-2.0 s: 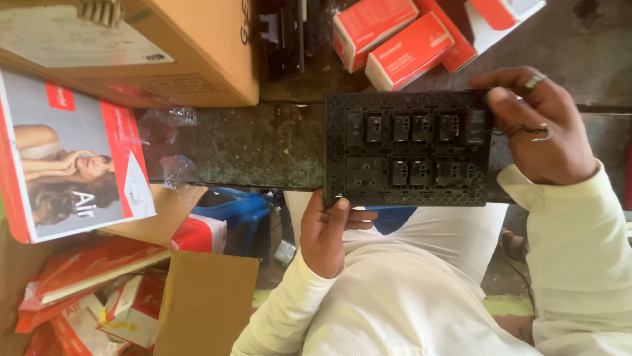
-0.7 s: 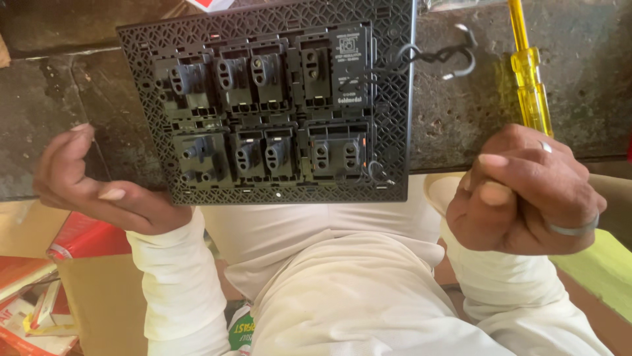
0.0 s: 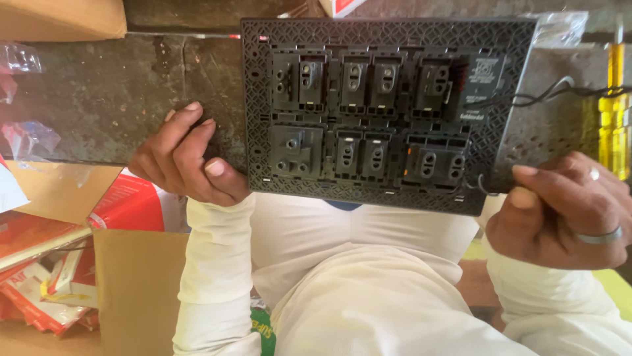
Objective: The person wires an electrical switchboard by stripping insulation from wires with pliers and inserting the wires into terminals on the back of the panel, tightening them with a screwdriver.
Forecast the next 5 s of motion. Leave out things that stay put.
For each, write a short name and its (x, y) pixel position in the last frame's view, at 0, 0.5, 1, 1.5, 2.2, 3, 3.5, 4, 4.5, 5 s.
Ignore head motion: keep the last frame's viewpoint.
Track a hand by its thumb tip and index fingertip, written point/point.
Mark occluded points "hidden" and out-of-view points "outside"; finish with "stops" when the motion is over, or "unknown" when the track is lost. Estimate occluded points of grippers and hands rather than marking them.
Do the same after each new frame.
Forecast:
left hand: (211, 158)/(211, 122) (215, 150)/(211, 122) (215, 151)/(211, 123) (215, 146)/(207, 118) (219, 146)/(213, 121) (219, 148)/(208, 125) (224, 147)/(207, 124) (224, 154)/(208, 125) (238, 153)/(213, 125) (228, 157)/(208, 131)
right hand: (518, 184)/(529, 174) (505, 154)/(512, 146) (492, 162)/(503, 157) (493, 150)/(503, 144) (494, 154)/(507, 145) (481, 151)/(495, 143) (478, 144)/(495, 138) (489, 160)/(506, 151) (491, 159)/(513, 144) (488, 174)/(511, 159)

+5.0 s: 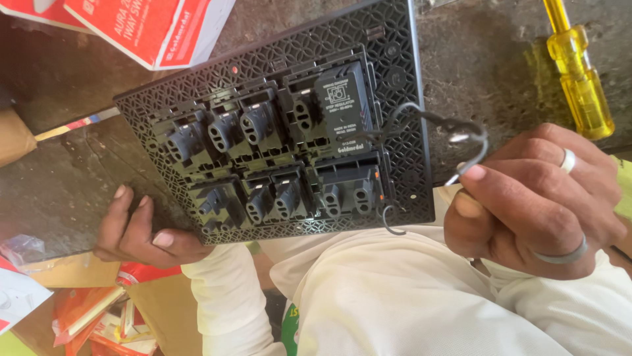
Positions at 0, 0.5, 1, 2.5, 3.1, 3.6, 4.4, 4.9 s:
left hand: (159, 235)/(148, 200) (161, 236)/(148, 202) (164, 234)/(152, 201) (214, 183)/(163, 227) (165, 212)/(144, 170) (184, 220)/(144, 206) (179, 226)/(153, 208) (206, 213)/(158, 210)
right hand: (461, 180)/(474, 173) (455, 172)/(465, 162) (456, 170)/(471, 157) (463, 138)/(460, 123) (476, 130)/(469, 119) (475, 149)/(478, 127) (460, 153)/(468, 149) (457, 150)/(467, 147)

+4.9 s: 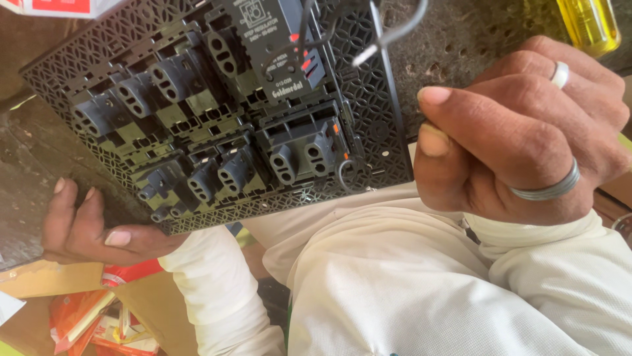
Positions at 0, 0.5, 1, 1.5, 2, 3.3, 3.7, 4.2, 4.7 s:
left hand: (162, 208)/(104, 207) (166, 210)/(113, 224) (172, 198)/(129, 221) (140, 206)/(77, 182) (89, 212)/(66, 159) (111, 147)/(96, 118) (189, 178)/(174, 156) (309, 206)/(312, 203) (320, 200)/(322, 198)
right hand: (431, 113)/(436, 104) (433, 105)/(435, 96) (427, 108)/(431, 95) (421, 156)/(443, 150) (353, 61)/(350, 44) (400, 117)/(401, 105) (434, 135)/(437, 123) (418, 116)/(411, 109) (438, 112)/(442, 107)

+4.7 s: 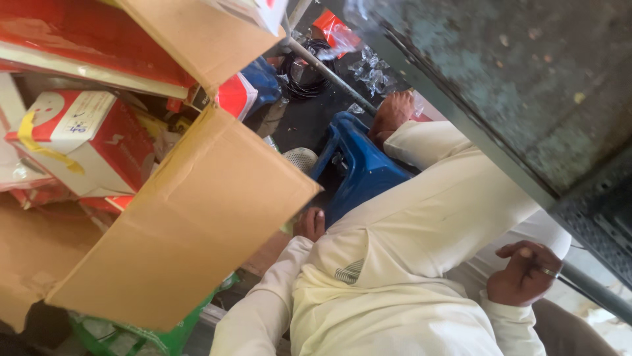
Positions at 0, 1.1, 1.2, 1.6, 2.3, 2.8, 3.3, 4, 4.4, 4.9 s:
short red wire: hidden (455, 241) (456, 236) (503, 257) (613, 303) outside outside outside (627, 305) outside
left hand: (324, 210)/(323, 209) (438, 239)/(448, 229) (432, 236)/(445, 225) (516, 254)/(530, 248) (600, 297)/(620, 297) (628, 279)/outside (623, 284)/outside outside (621, 294)/outside (601, 279)/(614, 272)
right hand: (526, 249)/(529, 248) (474, 258)/(479, 248) (482, 256)/(486, 244) (520, 265)/(532, 249) (604, 314)/(631, 320) outside (630, 321)/(623, 301) outside (617, 319)/(622, 314) outside

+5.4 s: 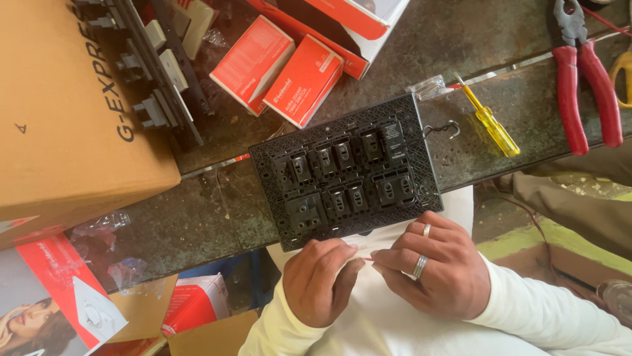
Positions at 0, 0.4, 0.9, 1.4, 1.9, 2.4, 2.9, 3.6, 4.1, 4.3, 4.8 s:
short red wire: (367, 259) (365, 266) (374, 259) (373, 277) (372, 281) (376, 283) (374, 279) (372, 279) (373, 285) (372, 288) (374, 294)
left hand: (357, 262)/(351, 250) (358, 266)/(353, 255) (357, 264)/(360, 258) (359, 282)/(362, 275) (358, 289)/(358, 279) (364, 296)/(365, 289) (362, 289)/(360, 277) (365, 282)/(363, 271) (369, 286)/(367, 279) (369, 288)/(365, 282) (372, 294)/(366, 289)
right hand: (380, 266)/(378, 258) (382, 272)/(379, 265) (393, 276)/(384, 258) (381, 274)/(380, 270) (383, 278)/(379, 274) (382, 283)/(384, 277) (389, 284)/(387, 278) (387, 285)/(381, 278) (388, 292)/(385, 288) (388, 295)/(385, 292) (392, 303)/(387, 299)

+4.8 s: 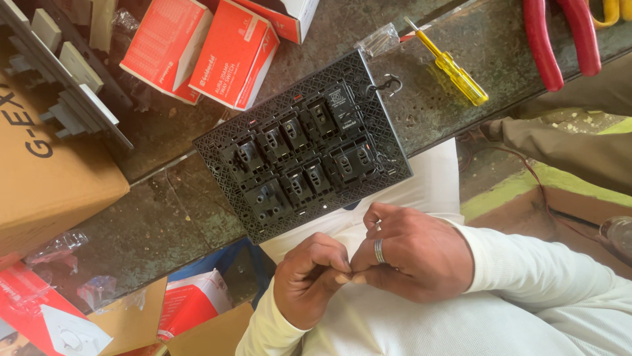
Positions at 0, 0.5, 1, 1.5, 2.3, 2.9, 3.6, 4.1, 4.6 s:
short red wire: (351, 275) (353, 270) (355, 269) (353, 269) (346, 252) (370, 272) (239, 151) (213, 90) (225, 72)
yellow screwdriver: (447, 64) (447, 64) (447, 64) (447, 64) (447, 64) (447, 64) (447, 64) (525, 80) (258, 140)
left hand: (350, 274)/(343, 270) (344, 275)/(339, 259) (344, 268)/(344, 262) (339, 269)/(340, 263) (337, 253)/(334, 246) (333, 254)/(324, 238) (245, 175)/(237, 165) (207, 106)/(202, 101) (211, 108)/(203, 100)
right hand: (368, 282)/(362, 279) (370, 279)/(364, 274) (369, 280)/(364, 272) (370, 280)/(369, 274) (358, 266)/(358, 261) (353, 259)/(347, 251) (465, 111)/(490, 75) (516, 124)/(525, 101) (281, 173)/(253, 130)

